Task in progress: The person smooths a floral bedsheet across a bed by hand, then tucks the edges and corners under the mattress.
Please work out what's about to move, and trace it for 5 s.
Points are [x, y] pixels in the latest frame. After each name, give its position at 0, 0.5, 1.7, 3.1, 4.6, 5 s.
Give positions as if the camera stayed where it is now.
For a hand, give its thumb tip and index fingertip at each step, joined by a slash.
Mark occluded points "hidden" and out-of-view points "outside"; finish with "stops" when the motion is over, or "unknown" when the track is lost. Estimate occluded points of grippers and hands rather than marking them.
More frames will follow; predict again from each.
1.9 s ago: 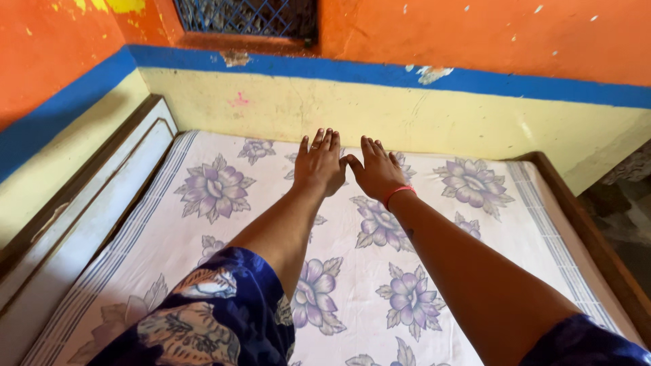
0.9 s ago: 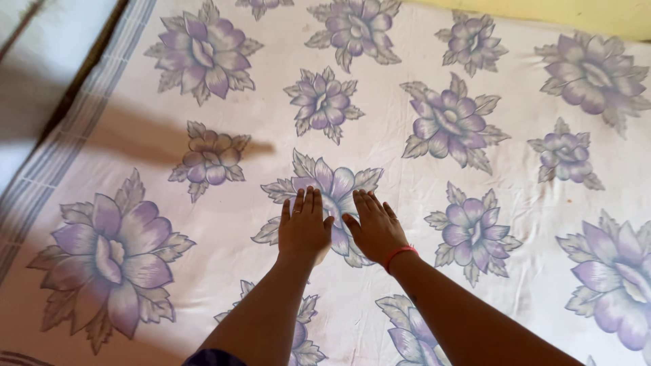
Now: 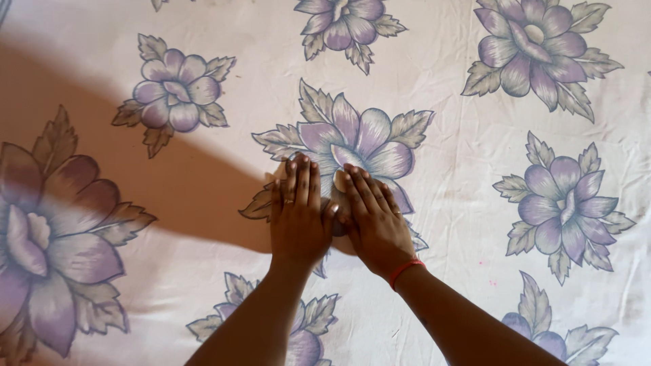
white bedsheet with purple flowers: [334, 168] [337, 151] [322, 103] [307, 102] [380, 106] [398, 107]
left hand: [332, 203]/[311, 163] [336, 171]/[316, 133] stops
right hand: [345, 211]/[348, 172] [344, 177]/[342, 139] [330, 124]/[328, 86] [478, 84]/[495, 55] [433, 154]/[438, 125] [478, 171]/[504, 139]

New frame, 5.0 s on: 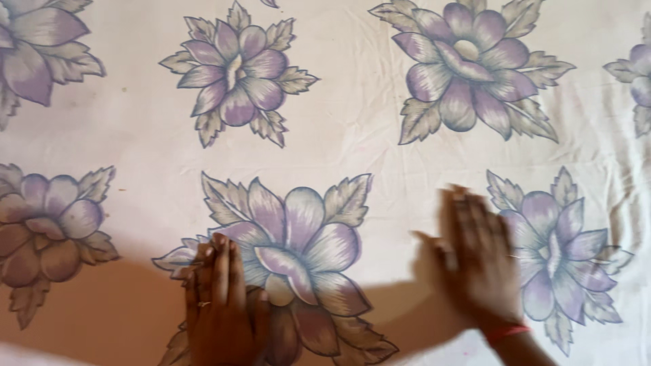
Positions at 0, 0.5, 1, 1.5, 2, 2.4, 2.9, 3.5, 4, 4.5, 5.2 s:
white bedsheet with purple flowers: [315, 208] [381, 243] [441, 291] [476, 278] [478, 248] [482, 216] [473, 194] [477, 198] [483, 218] [530, 276] [584, 288]
left hand: [264, 289]/[230, 245] [267, 290]/[236, 246] [468, 247]/[450, 202] [473, 260]/[462, 208] [468, 257]/[458, 207] [475, 256]/[462, 208] [471, 255]/[459, 207] [470, 257]/[459, 208] [468, 260]/[463, 212] [513, 290]/[484, 252] outside
right hand: [440, 239]/[462, 195] [564, 244]/[598, 206] [506, 249]/[523, 210] [632, 258]/outside [497, 260]/[520, 218] [614, 206]/[628, 169] [594, 227]/[599, 211] outside outside outside outside

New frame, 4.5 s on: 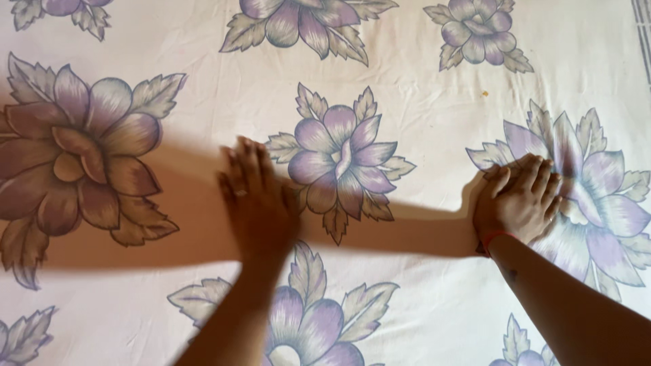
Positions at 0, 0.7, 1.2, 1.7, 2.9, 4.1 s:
white bedsheet with purple flowers: [325, 183] [373, 197] [423, 193] [428, 187] [479, 233] [547, 302]
left hand: [288, 182]/[259, 142] [473, 263]/[426, 232] [478, 268]/[438, 233] [475, 266]/[439, 230] [475, 273]/[449, 239] outside/[630, 297]
right hand: [508, 167]/[542, 154] [507, 169]/[544, 155] [503, 179]/[536, 152] outside outside [647, 205]/outside

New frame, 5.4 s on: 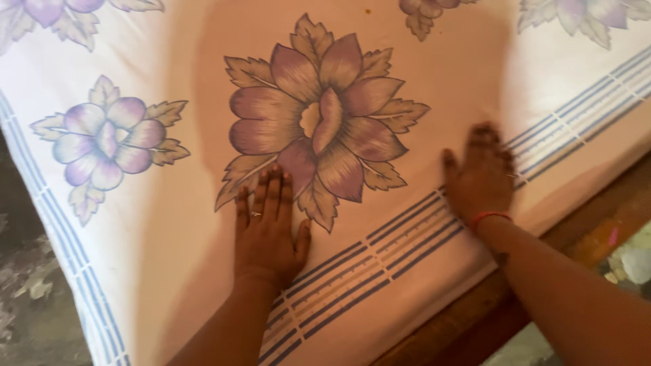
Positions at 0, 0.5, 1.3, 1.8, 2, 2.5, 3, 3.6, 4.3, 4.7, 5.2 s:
white bedsheet with purple flowers: [300, 142] [290, 107] [303, 75] [328, 79] [353, 75] [411, 50] [415, 54] [407, 47] [380, 52] [371, 43] [371, 41]
left hand: [307, 220]/[284, 172] [306, 220]/[281, 174] [307, 215]/[281, 167] [321, 190]/[281, 156] [369, 148]/[316, 131] [431, 97]/[389, 74] [435, 93]/[396, 69] [425, 112]/[389, 76] [430, 94]/[391, 68] [433, 98]/[392, 76] [430, 97]/[389, 69]
right hand: [446, 153]/[479, 124] [290, 207]/[280, 163] [366, 145]/[370, 103] [401, 113]/[396, 79] [484, 67]/[488, 35] [449, 92]/[437, 56] [547, 41]/[546, 9] [437, 99]/[422, 59] [496, 34]/[497, 6] [408, 88]/[385, 63] [559, 8]/outside

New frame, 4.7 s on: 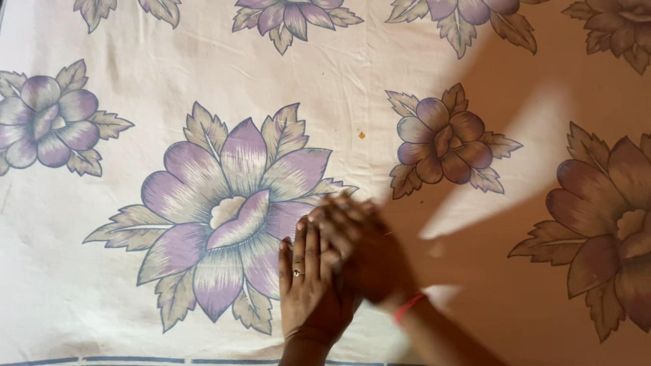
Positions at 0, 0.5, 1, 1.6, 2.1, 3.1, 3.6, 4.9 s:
white bedsheet with purple flowers: [325, 178] [350, 163] [379, 171] [452, 188] [517, 201] [591, 204] [641, 215] [610, 210]
left hand: [351, 270]/[321, 224] [348, 267]/[319, 217] [348, 268]/[323, 222] [389, 254]/[346, 218] [605, 292]/[599, 239] outside outside outside
right hand: [327, 247]/[323, 208] [571, 257]/[601, 234] [412, 213]/[423, 175] outside outside outside outside outside

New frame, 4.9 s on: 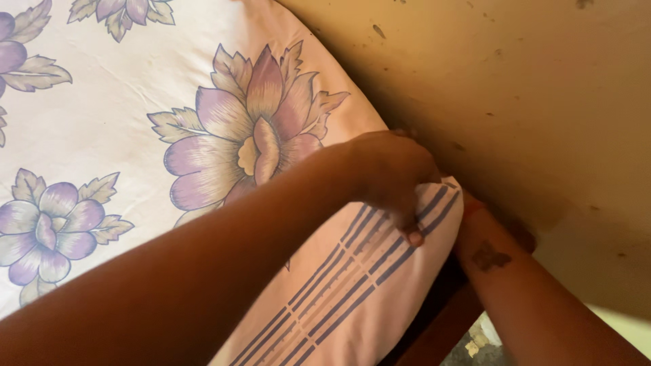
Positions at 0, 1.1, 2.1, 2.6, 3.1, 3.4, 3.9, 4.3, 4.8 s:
white bedsheet with purple flowers: [209, 168] [217, 165] [190, 183] [173, 207] [139, 218] [132, 229] [124, 242] [122, 311] [82, 363]
left hand: [411, 245]/[427, 195] [431, 240]/[443, 182] [414, 189]/[391, 146] [414, 214]/[387, 154] [370, 340]/[349, 279] [356, 330]/[344, 288] [323, 358]/[324, 328] outside outside
right hand: [439, 177]/[440, 177] [452, 193]/[441, 192] [417, 173]/[423, 179] [423, 166]/[427, 179] [377, 203]/[381, 172] [342, 321]/[288, 240] [329, 324]/[284, 280] outside outside

